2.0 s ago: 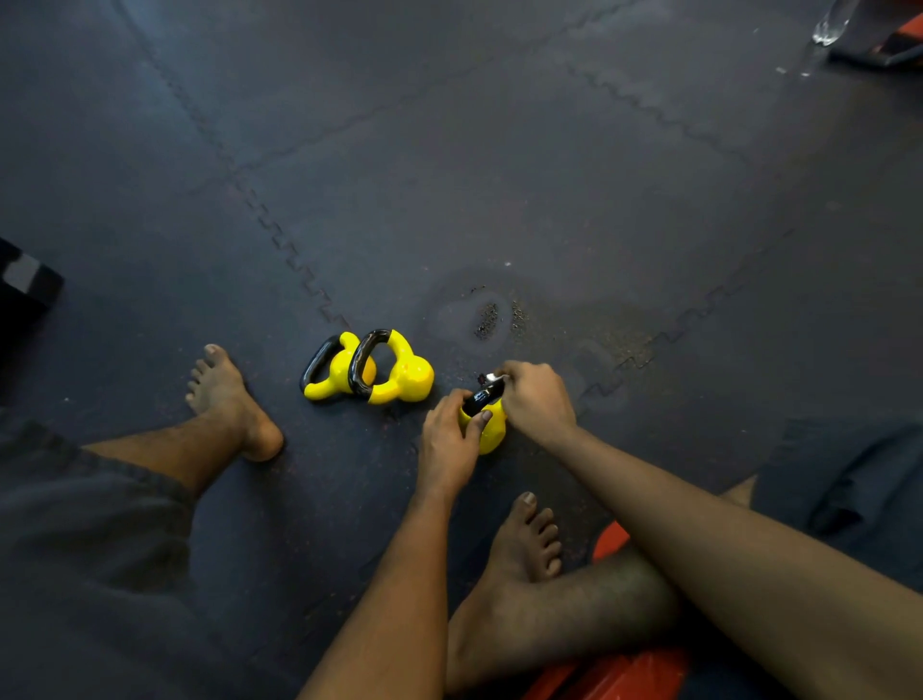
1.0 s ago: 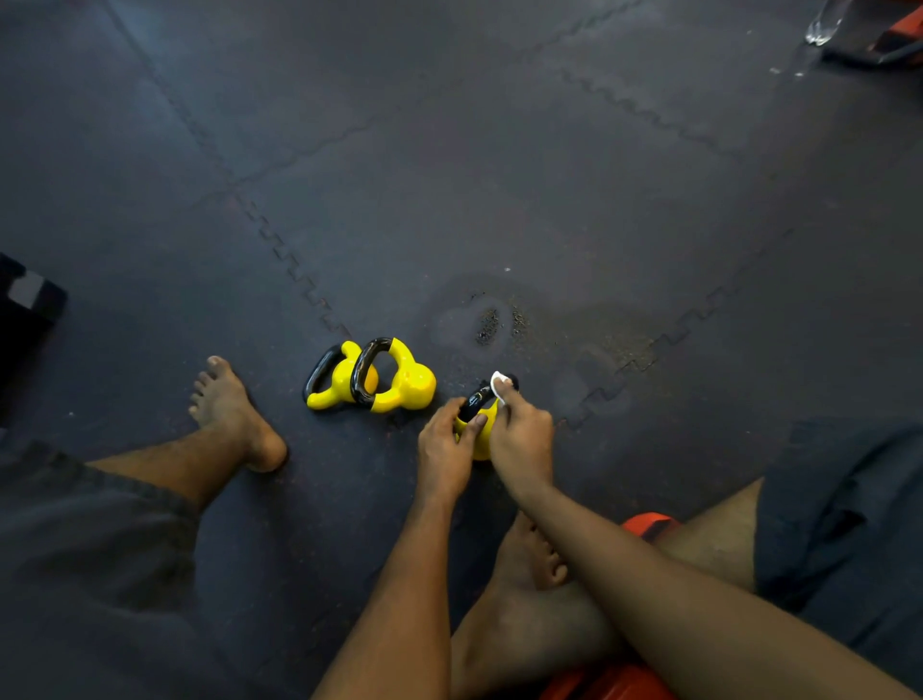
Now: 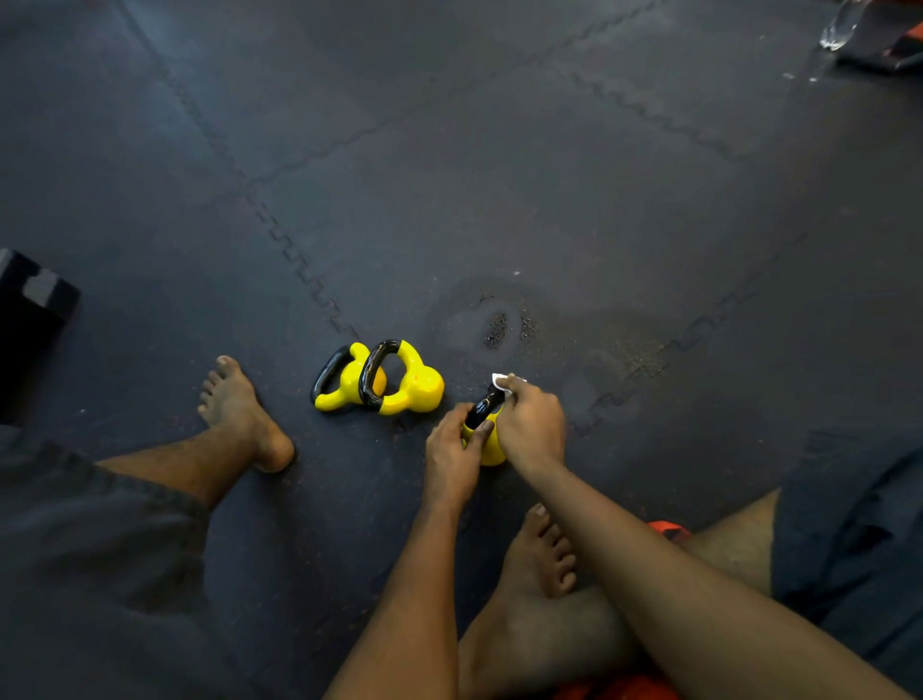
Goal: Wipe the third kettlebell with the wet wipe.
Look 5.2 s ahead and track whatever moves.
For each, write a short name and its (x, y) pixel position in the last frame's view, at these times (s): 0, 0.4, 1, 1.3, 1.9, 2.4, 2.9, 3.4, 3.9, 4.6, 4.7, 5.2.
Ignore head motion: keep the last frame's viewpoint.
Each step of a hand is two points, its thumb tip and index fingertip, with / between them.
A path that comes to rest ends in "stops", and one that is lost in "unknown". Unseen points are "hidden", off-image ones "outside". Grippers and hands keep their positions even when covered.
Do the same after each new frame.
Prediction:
yellow kettlebell with black handle: (490, 432) (508, 435) (510, 430) (513, 431) (515, 424) stops
white wet wipe: (503, 381) (514, 403) (528, 398) (513, 393) (521, 388) (517, 384) (553, 387) (552, 389) (541, 386) (564, 405) (556, 401) (552, 413)
left hand: (489, 424)/(481, 414) (512, 434)/(490, 424) (508, 426)/(495, 416) (506, 421)/(500, 403) (513, 417)/(510, 390) (513, 415)/(508, 389) (514, 412)/(508, 389) (514, 414)/(507, 391) (514, 416)/(509, 399) (507, 422)/(511, 400) stops
right hand: (515, 391)/(502, 380) (522, 400)/(515, 412) (543, 393)/(530, 400) (531, 400)/(515, 392) (532, 414)/(516, 381) (537, 410)/(522, 370) (563, 418)/(558, 376) (566, 401)/(551, 388) (557, 395)/(539, 390) (543, 410)/(543, 406) (537, 409)/(539, 406) (550, 419)/(551, 411)

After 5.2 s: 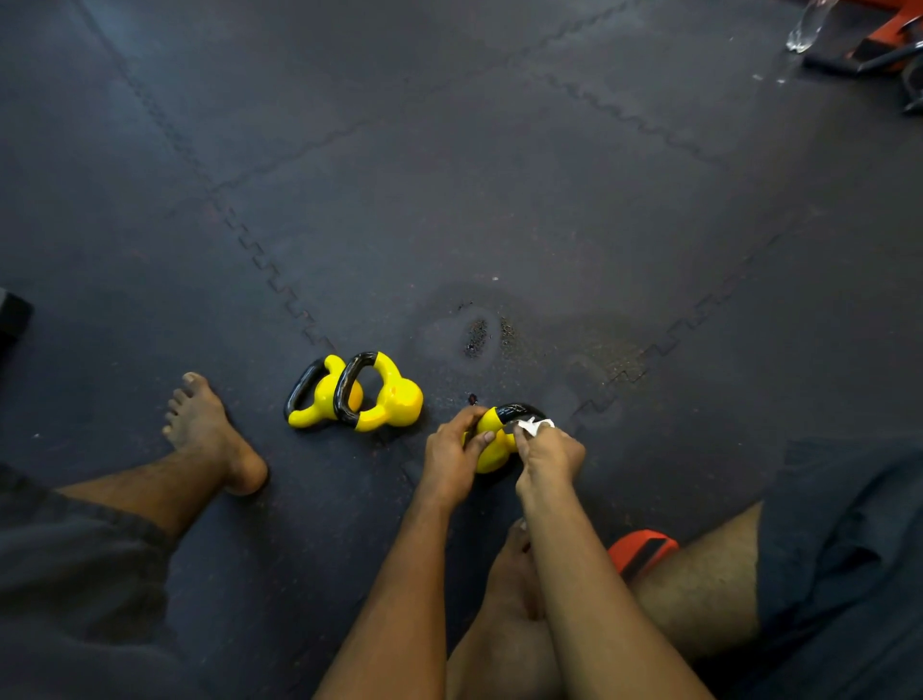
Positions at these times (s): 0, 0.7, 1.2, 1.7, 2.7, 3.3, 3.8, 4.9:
yellow kettlebell with black handle: (500, 440) (495, 453) (469, 468) (474, 472) (460, 469) (456, 470) (458, 473) (466, 461)
white wet wipe: (534, 426) (508, 414) (465, 458) (493, 434) (489, 445) (485, 429) (476, 431) (464, 482)
left hand: (489, 435)/(488, 414) (475, 449)/(488, 443) (442, 418)/(448, 425) (450, 418)/(451, 417) (451, 418)/(461, 420) (445, 413)/(449, 424) (452, 412)/(455, 413) (458, 408)/(465, 407)
right hand: (532, 432)/(532, 424) (513, 410)/(511, 417) (450, 460)/(464, 449) (496, 439)/(500, 426) (478, 442)/(467, 435) (460, 447)/(470, 433) (477, 438)/(470, 424) (469, 483)/(448, 474)

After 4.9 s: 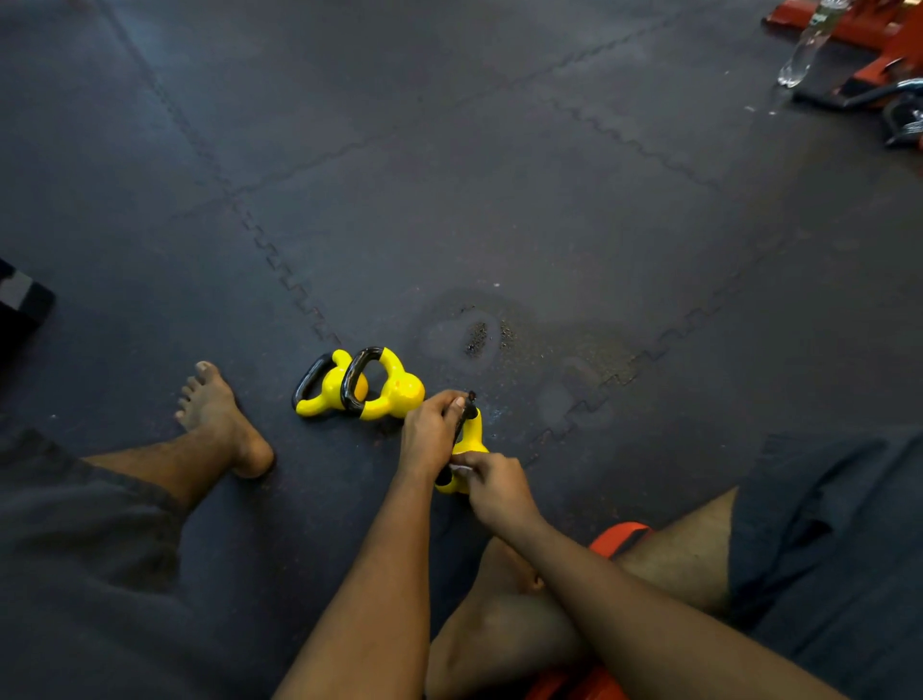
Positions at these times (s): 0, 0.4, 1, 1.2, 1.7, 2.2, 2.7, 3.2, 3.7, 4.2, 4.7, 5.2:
yellow kettlebell with black handle: (464, 449) (456, 452) (480, 443) (481, 438) (490, 434) (489, 428) (480, 427) (467, 431) (472, 428) (472, 425) (473, 427) (473, 450)
white wet wipe: (461, 468) (469, 461) (516, 438) (519, 430) (519, 421) (499, 432) (480, 433) (501, 425) (499, 420) (499, 430) (497, 439) (497, 447)
left hand: (459, 398)/(465, 398) (419, 424)/(437, 408) (464, 421)/(464, 412) (467, 421)/(464, 415) (487, 420)/(481, 418) (481, 415)/(476, 418) (467, 415)/(466, 416) (442, 414)/(444, 416) (454, 411)/(450, 421) (454, 406)/(446, 418) (451, 410)/(445, 422) (453, 430)/(477, 410)
right hand: (466, 468)/(446, 460) (476, 465)/(458, 455) (519, 433)/(510, 429) (522, 430)/(516, 422) (526, 413)/(520, 414) (499, 450)/(486, 429) (482, 453)/(468, 426) (513, 433)/(502, 416) (508, 433)/(499, 415) (501, 443)/(495, 431) (507, 438)/(504, 429) (497, 433)/(487, 432)

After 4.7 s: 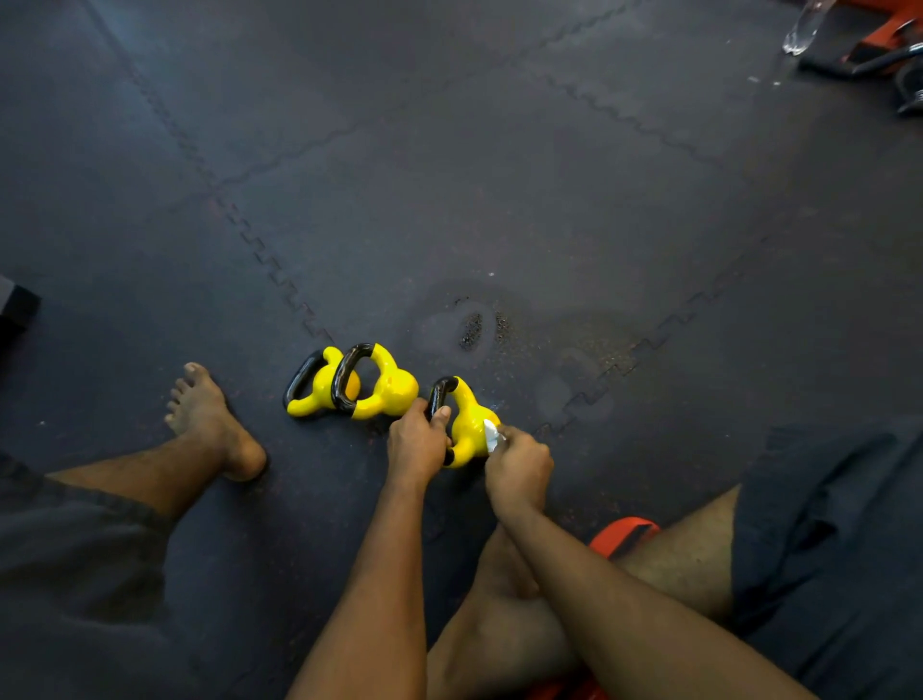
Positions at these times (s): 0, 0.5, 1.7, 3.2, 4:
yellow kettlebell with black handle: (467, 424) (468, 449) (446, 450) (446, 451) (517, 402)
white wet wipe: (493, 436) (494, 444) hidden (465, 427) (551, 395)
left hand: (444, 408)/(439, 420) (447, 428)/(472, 407) (430, 419)/(442, 401) (420, 418)/(427, 397) (516, 378)/(507, 366)
right hand: (504, 435)/(501, 425) (493, 430)/(483, 429) (456, 460)/(442, 448) (472, 446)/(462, 431) (560, 397)/(551, 390)

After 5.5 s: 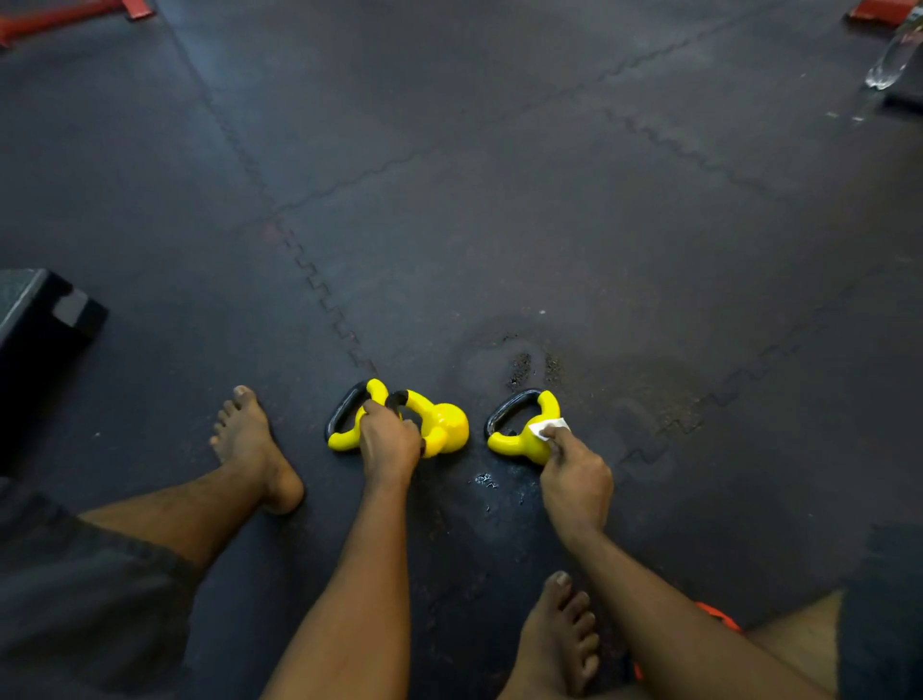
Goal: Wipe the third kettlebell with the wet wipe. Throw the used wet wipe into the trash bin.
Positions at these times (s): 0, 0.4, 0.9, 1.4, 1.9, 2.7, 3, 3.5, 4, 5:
yellow kettlebell with black handle: (430, 426) (443, 464) (437, 482) (435, 479) (435, 479) (435, 479) (435, 479) (435, 479) (435, 479) hidden
white wet wipe: (548, 427) (502, 442) (494, 467) (484, 446) (352, 369) (302, 225) outside hidden hidden hidden
left hand: (404, 421)/(379, 415) (451, 496)/(410, 483) (432, 533)/(411, 533) (452, 456)/(453, 432) (317, 366)/(320, 362) (272, 207)/(277, 213) outside unknown
right hand: (556, 446)/(544, 429) (519, 450)/(510, 437) (514, 460)/(498, 455) (498, 438)/(484, 426) (383, 360)/(376, 355) (325, 216)/(318, 207) outside unknown

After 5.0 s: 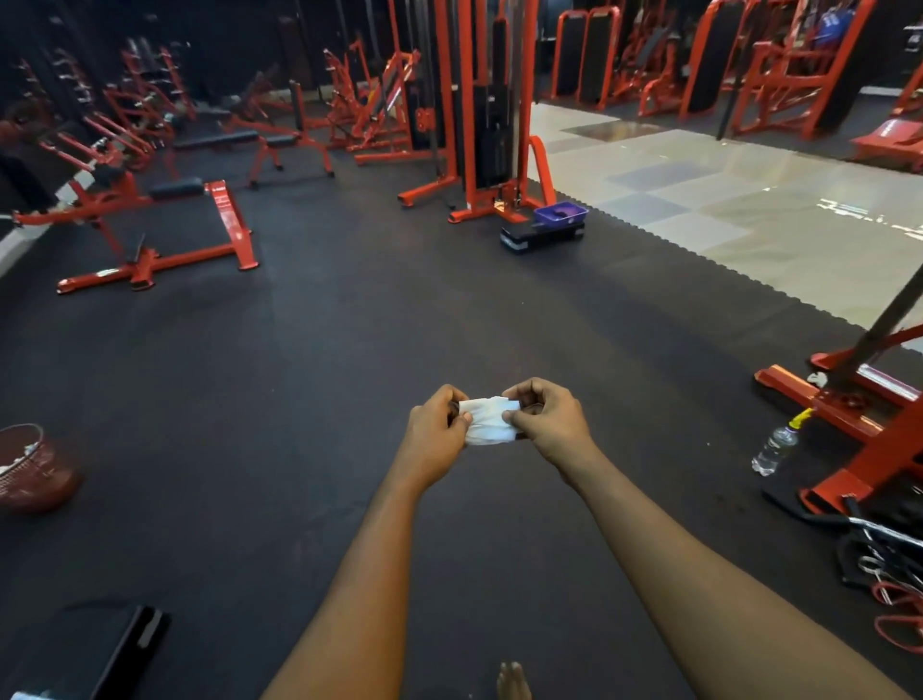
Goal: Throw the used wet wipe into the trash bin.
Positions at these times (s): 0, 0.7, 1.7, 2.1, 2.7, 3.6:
white wet wipe: (489, 420) (387, 299) (179, 259) (116, 255) (0, 270) outside
left hand: (463, 416)/(467, 415) (364, 300)/(369, 294) (158, 265)/(159, 258) (96, 260)/(97, 255) outside outside
right hand: (512, 419)/(509, 403) (399, 290)/(394, 282) (190, 251)/(182, 247) (126, 250)/(117, 245) (7, 265)/outside outside

